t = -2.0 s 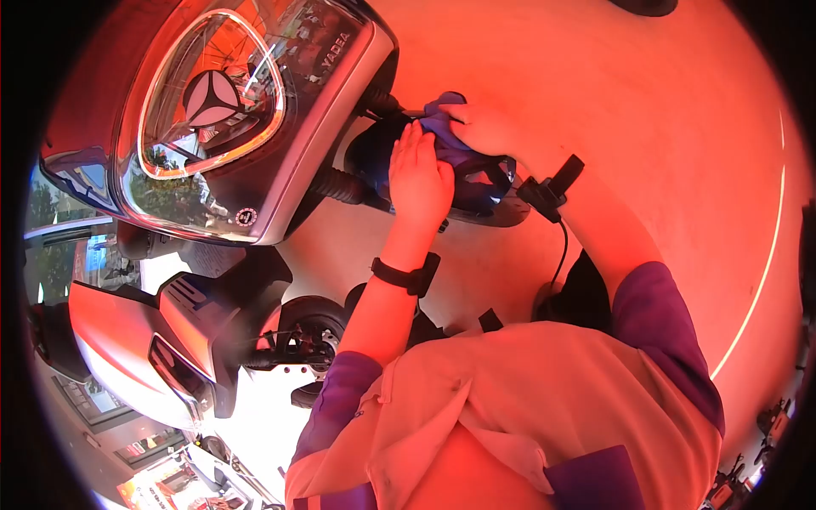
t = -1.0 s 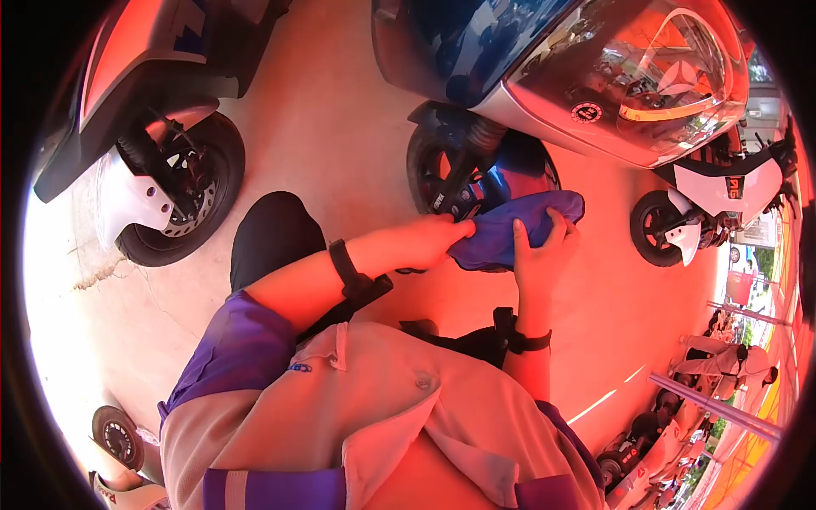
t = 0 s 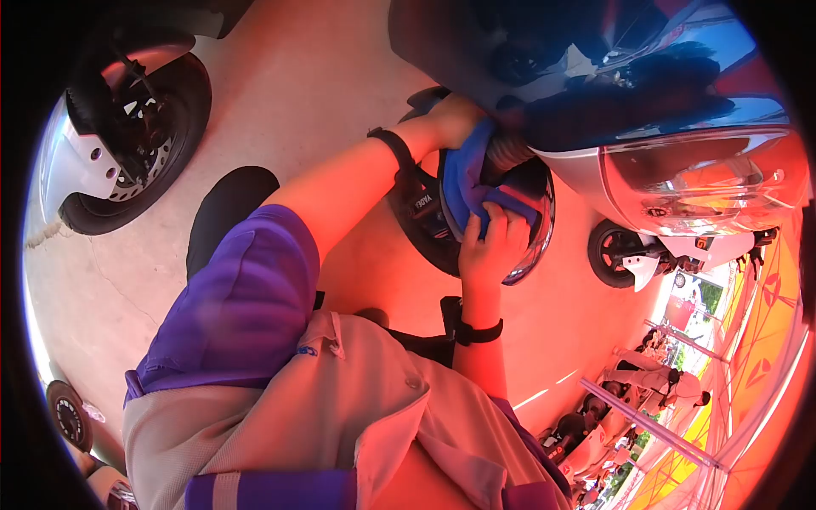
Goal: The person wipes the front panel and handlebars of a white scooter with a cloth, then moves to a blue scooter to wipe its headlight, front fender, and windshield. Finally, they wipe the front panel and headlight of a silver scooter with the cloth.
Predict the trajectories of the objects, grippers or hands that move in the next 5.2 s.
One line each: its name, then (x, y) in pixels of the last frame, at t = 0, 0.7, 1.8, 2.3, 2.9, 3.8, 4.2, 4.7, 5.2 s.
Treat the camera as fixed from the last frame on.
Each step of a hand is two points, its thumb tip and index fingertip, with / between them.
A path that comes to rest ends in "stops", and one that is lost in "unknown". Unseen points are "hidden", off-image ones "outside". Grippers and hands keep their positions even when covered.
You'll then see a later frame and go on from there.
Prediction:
blue cleaning cloth: (469, 178) (444, 152) (428, 161) (449, 177) (534, 254) (551, 249) (539, 250) (541, 236) (542, 236)
left hand: (485, 121)/(499, 109) (442, 97)/(445, 91) (427, 109)/(431, 99) (477, 87)/(480, 73) (488, 214)/(483, 204) (523, 234)/(552, 226) (538, 233)/(568, 217) (555, 234)/(572, 223) (480, 270)/(500, 264)
right hand: (475, 211)/(487, 202) (453, 198)/(457, 182) (444, 232)/(440, 219) (456, 232)/(458, 214) (575, 279)/(578, 270) (531, 244)/(566, 237) (547, 261)/(559, 254) (561, 240)/(558, 230) (545, 230)/(560, 211)

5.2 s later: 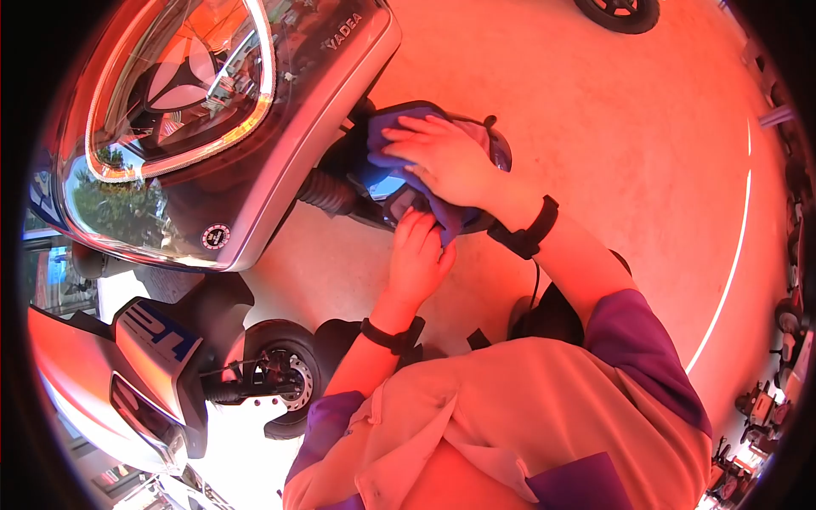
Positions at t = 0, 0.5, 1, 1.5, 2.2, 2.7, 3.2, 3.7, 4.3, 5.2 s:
blue cleaning cloth: (427, 166) (451, 227) (431, 164) (426, 170) (206, 248) (77, 191) hidden hidden hidden hidden
left hand: (445, 243)/(442, 223) (422, 258)/(414, 239) (423, 210)/(424, 187) (424, 211)/(423, 198) (176, 281)/(148, 299) (77, 254)/(64, 234) unknown
right hand: (411, 168)/(389, 149) (477, 199)/(458, 185) (442, 197)/(419, 159) (448, 194)/(422, 177) (242, 259)/(169, 217) unknown

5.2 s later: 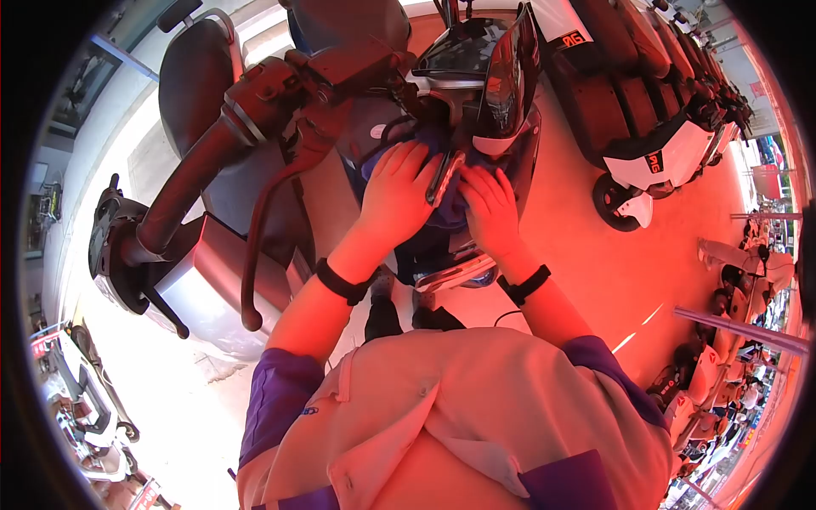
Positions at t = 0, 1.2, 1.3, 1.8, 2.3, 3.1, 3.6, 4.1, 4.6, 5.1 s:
blue cleaning cloth: (440, 185) (342, 174) (361, 177) (492, 210) (293, 256) (296, 372) (163, 328) (118, 318) (101, 283) (109, 267)
left hand: (428, 185)/(439, 156) (318, 192)/(314, 164) (331, 201)/(332, 168) (450, 246)/(455, 223) (319, 311)/(290, 291) (287, 391)/(257, 403) (163, 345)/(149, 328) (125, 324)/(103, 310) (88, 271)/(89, 248) (101, 236)/(111, 215)
right hand: (470, 199)/(459, 179) (361, 213)/(341, 198) (381, 214)/(361, 200) (520, 191)/(531, 172) (309, 220)/(248, 219) (333, 338)/(288, 343) (149, 297)/(136, 285) (133, 325)/(117, 316) (102, 290)/(93, 281) (112, 293)/(93, 278)

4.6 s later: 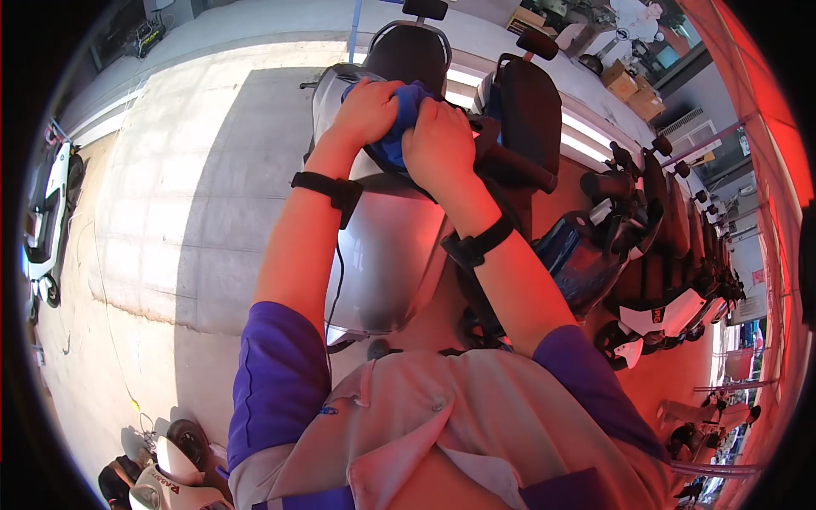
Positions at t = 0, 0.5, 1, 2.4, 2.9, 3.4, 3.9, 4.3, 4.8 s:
blue cleaning cloth: (399, 121) (413, 124) (352, 141) (381, 266) (443, 212) (387, 262) (344, 231) (391, 248) (402, 270)
left hand: (393, 96)/(403, 87) (420, 98)/(421, 97) (346, 133)/(335, 99) (366, 292)/(363, 286) (430, 216)/(438, 190) (378, 286)/(375, 262) (342, 228)/(310, 206) (388, 262)/(382, 231) (394, 286)/(388, 260)
right hand: (416, 128)/(424, 112) (430, 144)/(447, 114) (372, 196)/(357, 173) (393, 280)/(376, 264) (455, 207)/(451, 180) (400, 274)/(387, 248) (371, 263)/(355, 240) (409, 277)/(399, 247) (411, 285)/(425, 265)

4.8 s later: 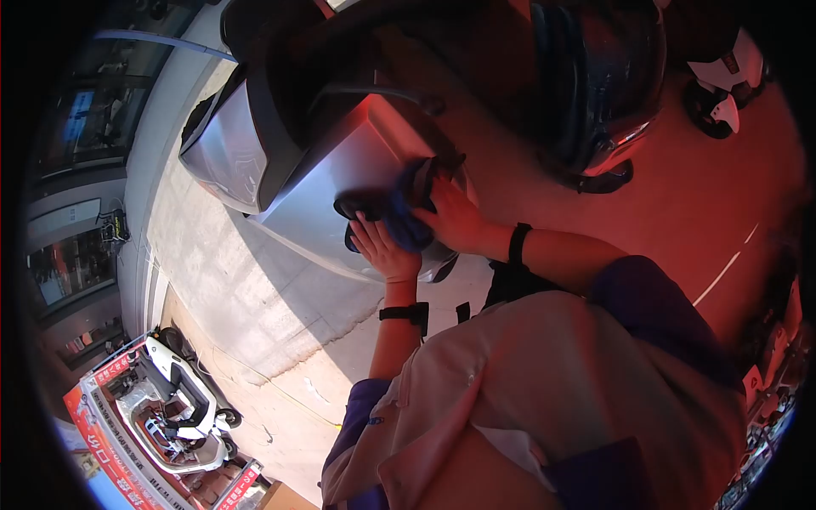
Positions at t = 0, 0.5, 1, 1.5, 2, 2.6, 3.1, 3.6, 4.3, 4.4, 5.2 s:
blue cleaning cloth: (398, 210) (376, 139) (446, 230) (440, 200) (328, 220) (291, 249) (382, 290) (578, 178) (607, 18) (614, 0) (643, 13)
left hand: (407, 228)/(375, 215) (394, 157)/(346, 140) (439, 254)/(431, 239) (444, 231)/(438, 204) (350, 253)/(317, 239) (306, 264)/(286, 251) (397, 298)/(389, 286) (557, 181)/(543, 152) (584, 4)/outside outside (636, 24)/outside
right hand: (418, 217)/(416, 184) (396, 137)/(384, 110) (456, 236)/(453, 212) (448, 186)/(448, 165) (343, 224)/(307, 206) (300, 258)/(279, 252) (394, 301)/(387, 300) (611, 172)/(613, 155) (616, 26)/(648, 12) (622, 11)/(655, 3) (648, 2)/outside

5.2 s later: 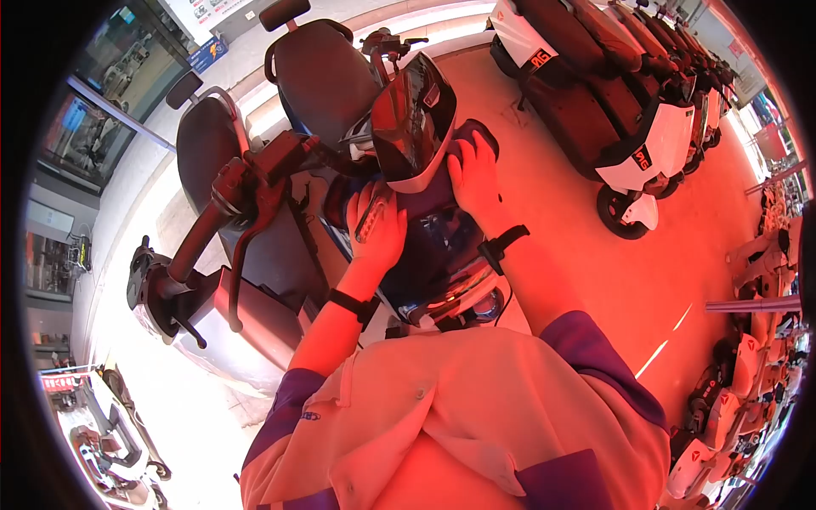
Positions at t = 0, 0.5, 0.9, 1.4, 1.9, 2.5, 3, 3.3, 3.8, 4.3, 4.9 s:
blue cleaning cloth: (425, 189) (383, 223) (406, 206) (336, 214) (361, 221) (455, 213) (413, 213) (429, 231) (346, 225) (354, 241) (421, 226)
left hand: (400, 213)/(392, 186) (367, 256)/(354, 228) (383, 219)/(372, 192) (330, 231)/(320, 201) (363, 253)/(342, 217) (454, 239)/(466, 208) (403, 248)/(406, 214) (402, 261)/(415, 233) (346, 251)/(342, 225) (362, 277)/(356, 254) (406, 253)/(411, 221)
right hand: (448, 162)/(461, 139) (413, 249)/(399, 221) (437, 191)/(454, 155) (347, 254)/(330, 220) (396, 262)/(374, 230) (477, 220)/(494, 191) (430, 229)/(423, 182) (450, 235)/(474, 201) (368, 243)/(354, 210) (377, 269)/(356, 245) (426, 255)/(428, 217)

